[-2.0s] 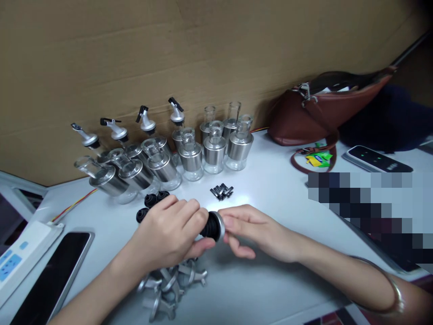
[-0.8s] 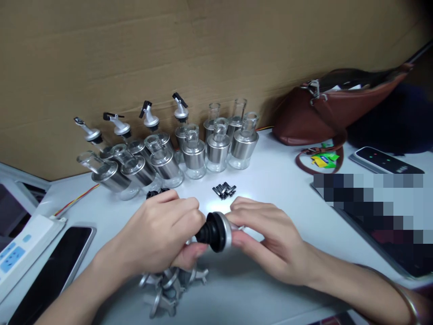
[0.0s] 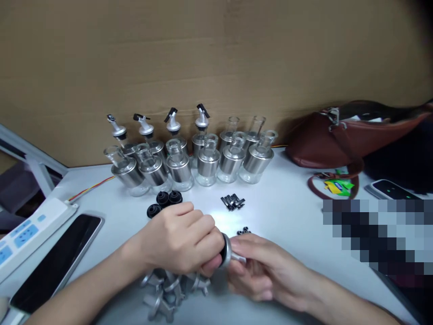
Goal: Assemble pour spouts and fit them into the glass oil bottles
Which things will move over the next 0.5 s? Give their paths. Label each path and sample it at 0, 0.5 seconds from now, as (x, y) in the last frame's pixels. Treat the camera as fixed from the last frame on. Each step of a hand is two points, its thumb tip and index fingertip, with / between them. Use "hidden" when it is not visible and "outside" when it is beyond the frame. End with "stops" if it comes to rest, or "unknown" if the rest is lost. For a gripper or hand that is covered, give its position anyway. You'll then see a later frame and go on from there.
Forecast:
black ribbed stopper: (221, 250) (165, 185)
left hand: (225, 256)/(207, 244) (161, 183)/(154, 194)
right hand: (226, 239)/(242, 274) (245, 256)/(233, 257)

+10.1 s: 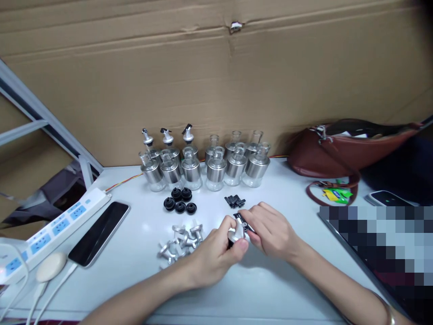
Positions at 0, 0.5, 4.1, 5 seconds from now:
silver pour spout body: (236, 232) (244, 259) (203, 252) (215, 254)
black spout lever: (244, 222) (261, 216) hidden hidden
small black spout cap: hidden (254, 246) (208, 235) (220, 242)
black ribbed stopper: (230, 242) hidden (193, 264) (200, 257)
left hand: (251, 240)/(234, 243) (256, 265)/(239, 263) (208, 256)/(202, 255) (214, 260)/(212, 263)
right hand: (250, 234)/(235, 219) (268, 218)/(251, 221) unknown

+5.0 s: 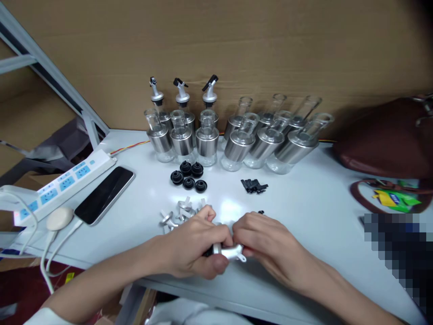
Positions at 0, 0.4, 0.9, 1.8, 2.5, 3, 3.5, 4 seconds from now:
silver pour spout body: (229, 252) (232, 257) (219, 235) (230, 215) (232, 215) (252, 232) (253, 230) (261, 218)
small black spout cap: (238, 238) (245, 243) (262, 198) (256, 210) hidden hidden hidden hidden
black ribbed stopper: (210, 251) (212, 259) (205, 238) (220, 213) (220, 211) (239, 231) (242, 228) (253, 216)
left hand: (231, 268)/(221, 258) (246, 302)/(224, 260) (228, 253)/(223, 232) (225, 214)/(226, 203) (230, 219)/(224, 204) (249, 246)/(232, 224) (245, 219)/(224, 225) (253, 212)/(234, 219)
right hand: (244, 247)/(233, 250) (252, 242)/(253, 260) (271, 196)/(263, 198) (268, 206)/(252, 210) (265, 205)/(254, 206) (250, 235)/(252, 243) (248, 233)/(254, 252) (275, 220)/(258, 214)

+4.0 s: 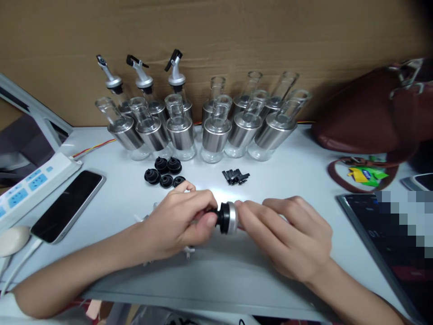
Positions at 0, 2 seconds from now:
silver pour spout body: (233, 218) (212, 222)
black ribbed stopper: (223, 218) (163, 176)
left hand: (219, 216)/(205, 221) (163, 176)/(165, 179)
right hand: (247, 219)/(231, 213) (222, 221)/(212, 220)

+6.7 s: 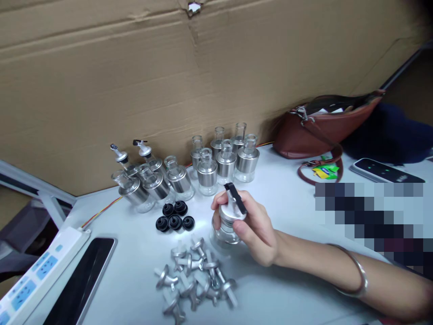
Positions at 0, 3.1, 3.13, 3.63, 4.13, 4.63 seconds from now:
silver pour spout with black lever: (233, 206) (184, 186) (193, 193) (239, 186) (225, 217) (223, 229)
glass oil bottle with steel sleeve: (227, 230) (172, 158) stops
right hand: (233, 225)/(219, 206) (193, 181)/(180, 186) (196, 184)/(184, 189) (231, 186)/(236, 193) (223, 207)/(222, 198) (231, 238)/(217, 207)

